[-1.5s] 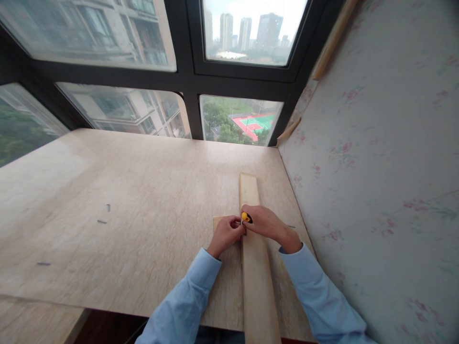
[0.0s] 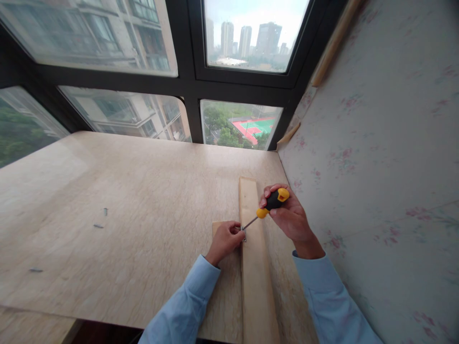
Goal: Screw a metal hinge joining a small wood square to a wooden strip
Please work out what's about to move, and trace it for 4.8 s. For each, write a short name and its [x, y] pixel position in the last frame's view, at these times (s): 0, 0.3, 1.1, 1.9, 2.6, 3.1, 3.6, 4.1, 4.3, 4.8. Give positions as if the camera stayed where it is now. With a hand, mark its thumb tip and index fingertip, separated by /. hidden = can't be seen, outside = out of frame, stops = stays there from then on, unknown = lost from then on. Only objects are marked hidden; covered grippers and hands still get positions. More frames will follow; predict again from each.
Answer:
yellow and black screwdriver: [270, 204] [269, 205] [263, 209] [266, 210] [267, 209] [268, 212] [265, 215] [264, 210] [268, 215] [270, 211]
right hand: [270, 211]/[274, 194] [268, 212]/[272, 195] [256, 217]/[257, 195] [259, 218]/[264, 190] [253, 211]/[270, 200] [272, 218]/[267, 197] [262, 220]/[258, 194] [255, 213]/[266, 193] [266, 221]/[263, 195] [270, 215]/[272, 186]

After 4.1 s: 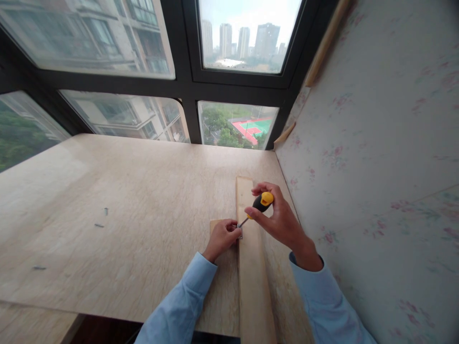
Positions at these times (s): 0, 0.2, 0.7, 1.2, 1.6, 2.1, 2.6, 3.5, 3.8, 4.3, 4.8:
right hand: [249, 210]/[260, 190] [259, 216]/[256, 192] [263, 211]/[265, 183] [259, 211]/[263, 187] [255, 209]/[266, 196] [256, 210]/[265, 194] [255, 214]/[259, 202] [259, 216]/[262, 193] [259, 214]/[263, 199] [265, 218]/[261, 197] [255, 208]/[261, 189]

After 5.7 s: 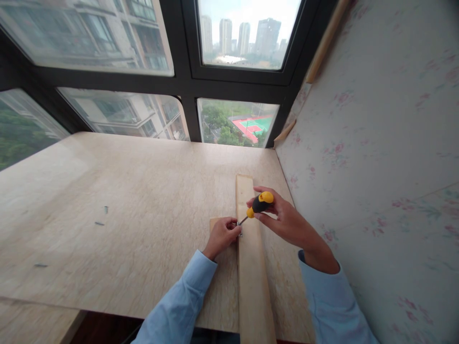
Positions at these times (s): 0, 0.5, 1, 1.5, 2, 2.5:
yellow and black screwdriver: [257, 205] [256, 200] [257, 199] [274, 190] [271, 204] [272, 206]
right hand: [255, 213]/[255, 191] [247, 204]/[262, 198] [252, 205]/[265, 198] [270, 191]/[281, 188] [262, 195]/[270, 200] [263, 198]/[273, 203]

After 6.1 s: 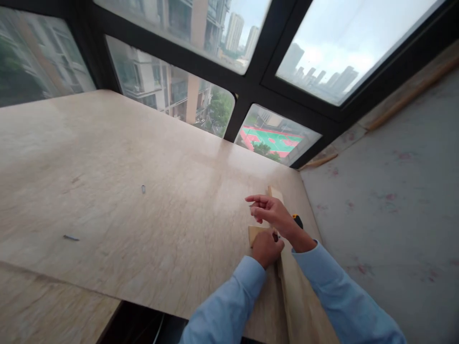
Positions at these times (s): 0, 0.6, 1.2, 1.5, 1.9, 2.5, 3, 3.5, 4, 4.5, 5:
yellow and black screwdriver: [299, 225] [299, 225] [299, 225] [299, 225] [299, 225] [299, 225] [299, 225] [301, 233] [355, 233] [349, 250] [337, 245]
small metal screw: hidden [291, 236] [284, 245] [283, 245] [282, 244] [281, 245] stops
left hand: [282, 242]/[281, 245] [281, 240]/[279, 238] [283, 239]/[277, 235] stops
right hand: [252, 211]/[246, 202] [297, 237]/[292, 231] [292, 246]/[289, 244] [290, 248]/[288, 245] [291, 249]/[286, 246] [290, 248]/[284, 247] [295, 248]/[291, 243] [299, 233]/[301, 231] [356, 241]/[341, 230] [341, 254]/[339, 240] [333, 252]/[326, 236]

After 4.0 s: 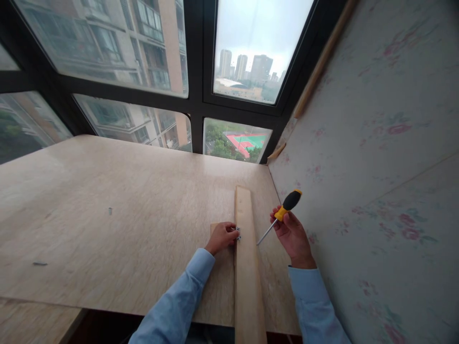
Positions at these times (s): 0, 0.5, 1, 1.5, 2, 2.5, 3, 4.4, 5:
yellow and black screwdriver: [285, 208] [273, 223] [267, 221] [269, 221] [265, 221] [263, 222] [263, 225] [270, 225] [270, 226]
right hand: [285, 215]/[279, 209] [268, 229]/[267, 217] [264, 228]/[261, 217] [266, 227]/[264, 216] [260, 228]/[261, 219] [262, 226]/[257, 215] [254, 231]/[259, 219] [262, 232]/[264, 210] [267, 230]/[267, 208]

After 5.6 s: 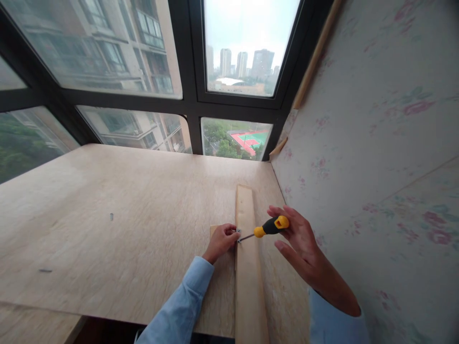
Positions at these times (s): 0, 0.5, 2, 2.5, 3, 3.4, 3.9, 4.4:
right hand: [279, 239]/[283, 207] [262, 222]/[280, 223] [269, 236]/[265, 207] [263, 226]/[276, 218] [255, 231]/[266, 219] [272, 230]/[259, 205] [263, 235]/[256, 198] [262, 243]/[253, 201]

